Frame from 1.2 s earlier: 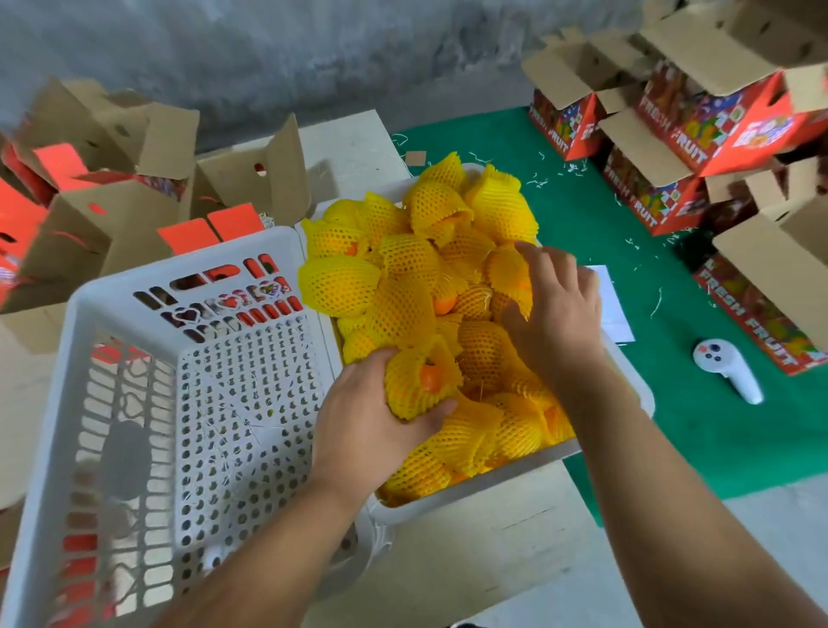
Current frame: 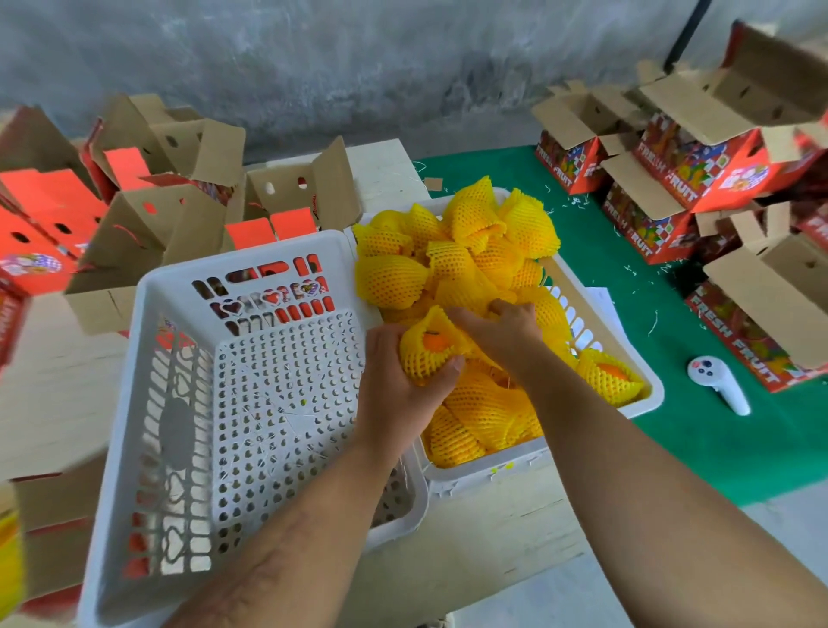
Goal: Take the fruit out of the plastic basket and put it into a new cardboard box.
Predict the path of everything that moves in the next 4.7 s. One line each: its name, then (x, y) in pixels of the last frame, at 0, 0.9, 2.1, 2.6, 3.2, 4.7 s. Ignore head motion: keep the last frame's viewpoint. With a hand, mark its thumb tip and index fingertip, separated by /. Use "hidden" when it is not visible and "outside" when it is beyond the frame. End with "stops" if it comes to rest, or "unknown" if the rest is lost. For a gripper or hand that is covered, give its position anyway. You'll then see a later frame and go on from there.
fruit in yellow foam net: (431, 347) outside hidden hidden hidden outside
fruit in yellow foam net: (468, 298) outside outside outside stops
left hand: (460, 360)/(422, 337) outside outside outside outside outside
right hand: (449, 309)/(482, 311) outside outside outside outside outside

